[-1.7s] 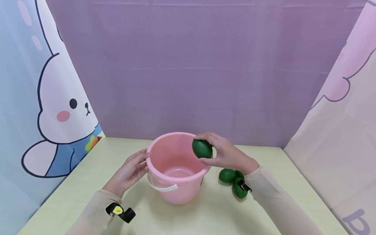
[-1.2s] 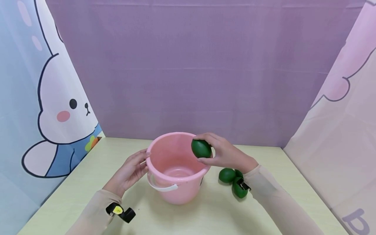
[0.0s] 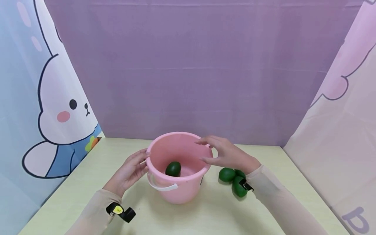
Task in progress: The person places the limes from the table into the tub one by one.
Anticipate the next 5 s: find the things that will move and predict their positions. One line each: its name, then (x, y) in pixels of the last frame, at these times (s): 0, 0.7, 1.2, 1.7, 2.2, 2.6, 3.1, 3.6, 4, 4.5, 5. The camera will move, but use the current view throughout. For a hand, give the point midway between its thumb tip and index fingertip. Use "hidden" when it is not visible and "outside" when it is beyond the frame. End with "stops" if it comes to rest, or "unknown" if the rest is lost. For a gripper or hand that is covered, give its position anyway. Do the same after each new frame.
right hand: (197, 153) (203, 155) (209, 155) (217, 156) (226, 155) (233, 157) (238, 161) (239, 167) (238, 172) (237, 176) (237, 179)

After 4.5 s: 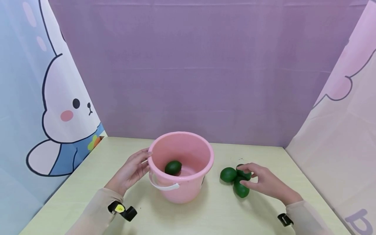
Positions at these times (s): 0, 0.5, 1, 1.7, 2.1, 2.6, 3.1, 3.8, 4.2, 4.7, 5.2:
green lime: (241, 187) (241, 187) (241, 187) (240, 188) (240, 189) (240, 189) (240, 189) (241, 186) (242, 183) (242, 179) (241, 174)
right hand: (239, 176) (239, 179) (239, 181) (237, 187) (235, 190) (235, 190) (235, 190) (236, 187) (237, 185) (237, 181) (237, 176)

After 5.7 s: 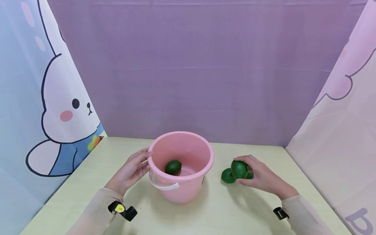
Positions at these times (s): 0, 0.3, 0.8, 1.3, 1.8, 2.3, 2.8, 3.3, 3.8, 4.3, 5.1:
green lime: (239, 169) (238, 166) (237, 161) (235, 157) (233, 152) (231, 149) (226, 147) (222, 146) (217, 145) (213, 145) (207, 145)
right hand: (235, 171) (234, 168) (233, 164) (232, 159) (230, 155) (227, 152) (223, 150) (219, 148) (213, 148) (209, 148) (203, 149)

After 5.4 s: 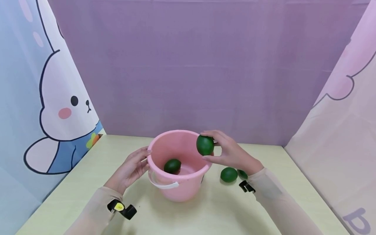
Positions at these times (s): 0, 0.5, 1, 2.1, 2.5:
green lime: (205, 145) (201, 146) (196, 148) (167, 171) (167, 171)
right hand: (202, 148) (197, 149) (192, 150) (195, 151) (200, 152)

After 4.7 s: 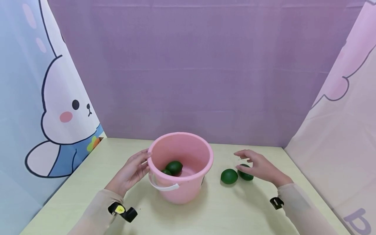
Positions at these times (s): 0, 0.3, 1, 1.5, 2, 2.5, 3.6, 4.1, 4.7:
right hand: (235, 161) (237, 164) (240, 167) (241, 170) (240, 172) (240, 173) (241, 172) (242, 170) (242, 166)

